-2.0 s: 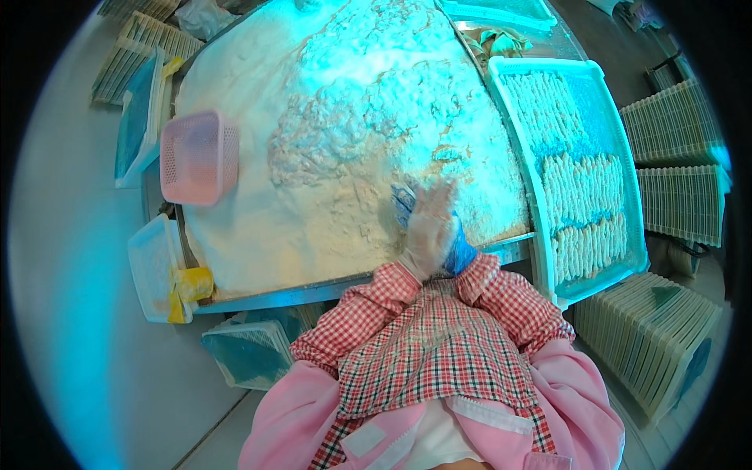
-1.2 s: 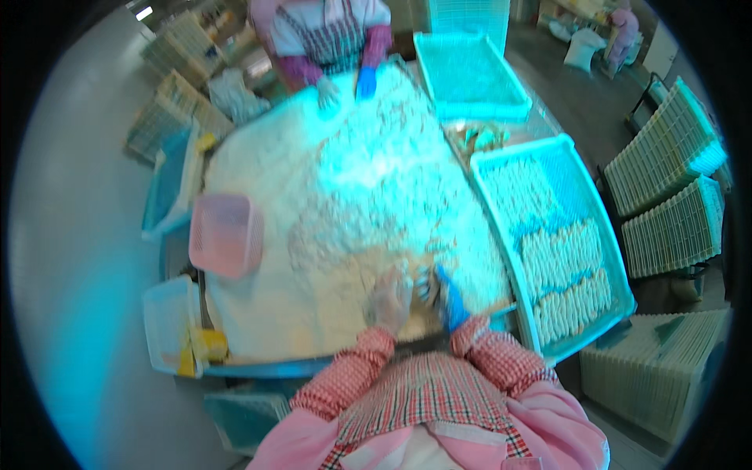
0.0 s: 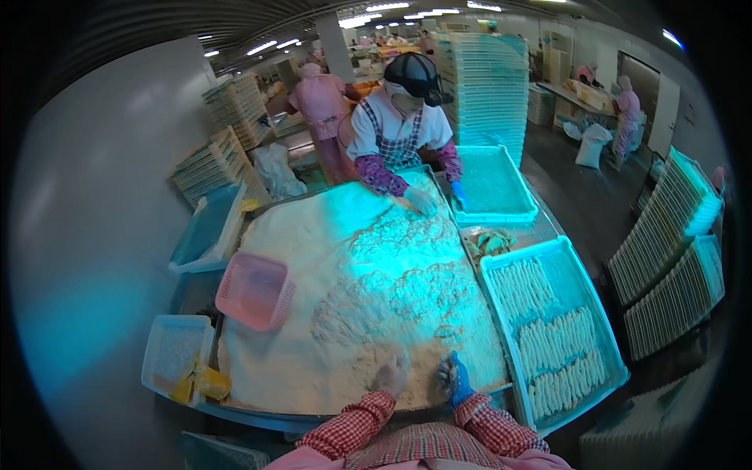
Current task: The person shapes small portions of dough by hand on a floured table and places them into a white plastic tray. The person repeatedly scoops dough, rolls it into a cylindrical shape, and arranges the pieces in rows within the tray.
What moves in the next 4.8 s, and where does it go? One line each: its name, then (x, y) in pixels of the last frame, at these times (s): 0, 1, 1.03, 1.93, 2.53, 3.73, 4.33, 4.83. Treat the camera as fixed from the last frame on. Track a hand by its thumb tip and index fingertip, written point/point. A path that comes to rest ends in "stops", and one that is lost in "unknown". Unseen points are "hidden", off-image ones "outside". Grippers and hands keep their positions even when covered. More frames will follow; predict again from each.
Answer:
floured dough strip: (451, 376) (603, 349) (600, 347) hidden hidden hidden hidden hidden
floured dough strip: hidden hidden hidden (400, 339) hidden (407, 356) (415, 363) (422, 370)
left hand: (407, 360)/(403, 354) (402, 365)/(401, 354) (408, 368)/(405, 352) (398, 352)/(396, 341) (389, 364)/(394, 355) (403, 365)/(404, 360) (436, 367)/(438, 343) (399, 362)/(390, 349)
right hand: (447, 354)/(433, 360) (610, 340)/(608, 338) (605, 336)/(604, 332) (434, 356)/(427, 343) (444, 333)/(439, 331) (435, 346)/(426, 351) (439, 362)/(437, 345) (443, 351)/(425, 348)

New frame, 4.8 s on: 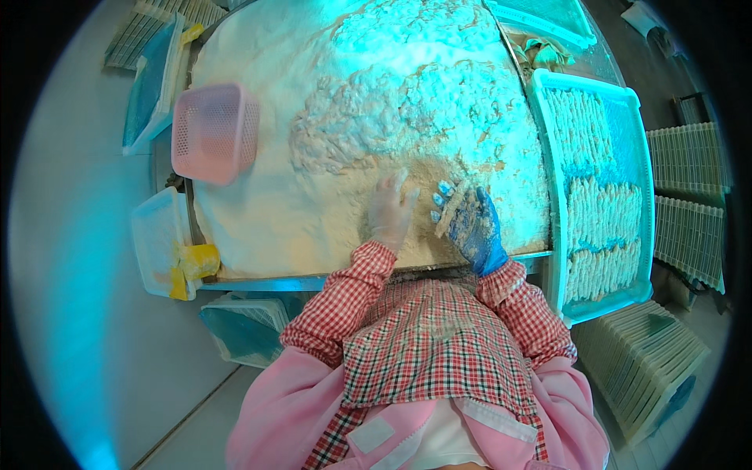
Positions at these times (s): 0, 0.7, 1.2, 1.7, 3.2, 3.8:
floured dough strip: (449, 210) (459, 208) (468, 208) (477, 208) (644, 200) hidden
left hand: (417, 192)/(404, 172) (421, 203)/(415, 179) (468, 200)/(465, 167) (479, 188)/(474, 153) (365, 165)/(362, 149) (397, 201)/(392, 190)
right hand: (481, 189)/(455, 178) (471, 184)/(456, 192) (470, 207)/(472, 175) (493, 188)/(463, 179) (651, 194)/(652, 184) (449, 198)/(445, 172)

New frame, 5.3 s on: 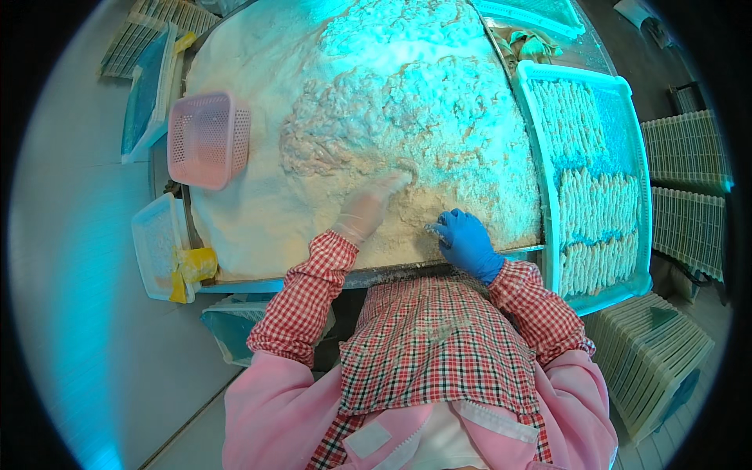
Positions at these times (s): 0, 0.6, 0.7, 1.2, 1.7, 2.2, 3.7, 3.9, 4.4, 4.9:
floured dough strip: (404, 175) (428, 190) (431, 192) (449, 204) (553, 158) (616, 132) hidden hidden hidden hidden
floured dough strip: hidden hidden hidden hidden hidden hidden (401, 196) (411, 196) (432, 198) (438, 200)
left hand: (400, 194)/(404, 179) (442, 197)/(434, 170) (462, 209)/(461, 180) (432, 191)/(420, 160) (449, 183)/(446, 152) (347, 129)/(344, 110) (375, 198)/(366, 186) (406, 194)/(397, 187) (420, 205)/(415, 184) (467, 176)/(457, 141)
right hand: (442, 241)/(428, 224) (452, 200)/(445, 176) (458, 210)/(458, 176) (472, 183)/(449, 182) (458, 183)/(435, 179) (620, 112)/(610, 114) (465, 189)/(458, 160) (431, 202)/(419, 178) (447, 193)/(441, 190) (461, 167)/(444, 155)

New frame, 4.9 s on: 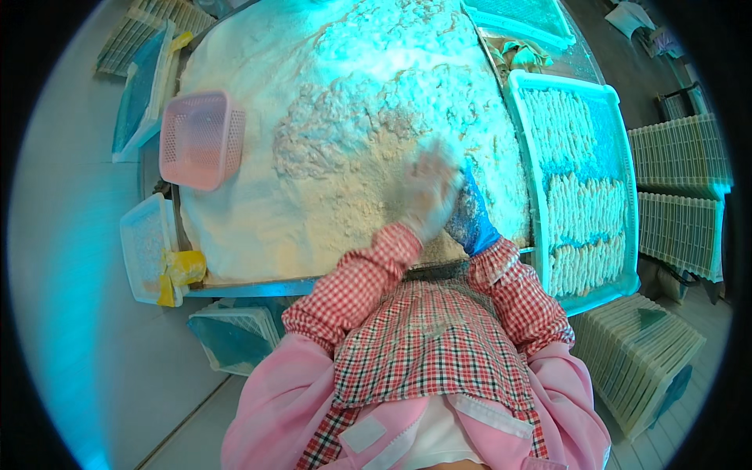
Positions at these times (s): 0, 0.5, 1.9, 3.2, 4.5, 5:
floured dough strip: (429, 205) (435, 208) (594, 127) hidden hidden hidden
floured dough strip: hidden hidden hidden (391, 206) (379, 194) (403, 200)
left hand: (460, 180)/(451, 146) (435, 211)/(420, 182) (412, 90)/(418, 88) (368, 231)/(360, 225) (366, 209)/(371, 202) (402, 198)/(386, 165)
right hand: (454, 172)/(437, 160) (459, 202)/(448, 196) (606, 115)/(593, 116) (449, 224)/(443, 196) (432, 227)/(428, 214) (429, 180)/(415, 183)

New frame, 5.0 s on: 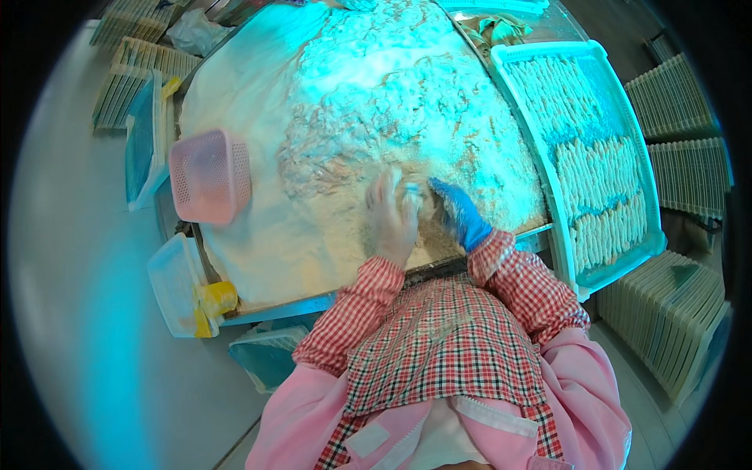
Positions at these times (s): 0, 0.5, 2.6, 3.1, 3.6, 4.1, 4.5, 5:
floured dough strip: (414, 200) (445, 174) (588, 89) (587, 90) hidden hidden hidden hidden
floured dough strip: hidden hidden hidden hidden (412, 175) (401, 176) (423, 161) (423, 185)
left hand: (410, 198)/(388, 169) (382, 161)/(371, 148) (396, 112)/(383, 102) (398, 112)/(391, 103) (407, 200)/(403, 197) (404, 190)/(391, 181) (411, 183)/(397, 159) (413, 192)/(404, 174)
right hand: (435, 175)/(422, 181) (430, 196)/(419, 167) (604, 84)/(596, 88) (614, 122)/(612, 113) (584, 117)/(581, 109) (476, 167)/(464, 142) (465, 205)/(459, 194) (449, 201)/(443, 192)

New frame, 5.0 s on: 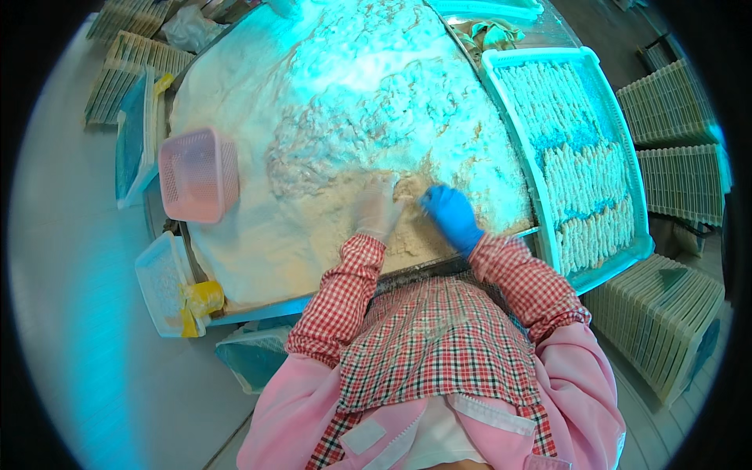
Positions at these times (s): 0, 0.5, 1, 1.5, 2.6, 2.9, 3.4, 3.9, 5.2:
floured dough strip: (408, 188) (402, 197) (448, 189) (499, 180) hidden hidden hidden hidden hidden
floured dough strip: hidden hidden hidden hidden hidden (398, 167) (371, 189) (392, 173) (442, 189)
left hand: (398, 195)/(389, 177) (391, 218)/(388, 201) (424, 199)/(416, 178) (436, 238)/(443, 208) (386, 130)/(389, 132) (390, 174)/(391, 170) (375, 196)/(371, 184) (401, 184)/(392, 170) (396, 226)/(391, 216)
right hand: (433, 204)/(428, 195) (424, 217)/(421, 209) (442, 206)/(432, 179) (512, 149)/(490, 151) (508, 135)/(503, 115) (432, 200)/(417, 186) (473, 164)/(461, 136) (462, 195)/(450, 176) (436, 170)/(427, 168)

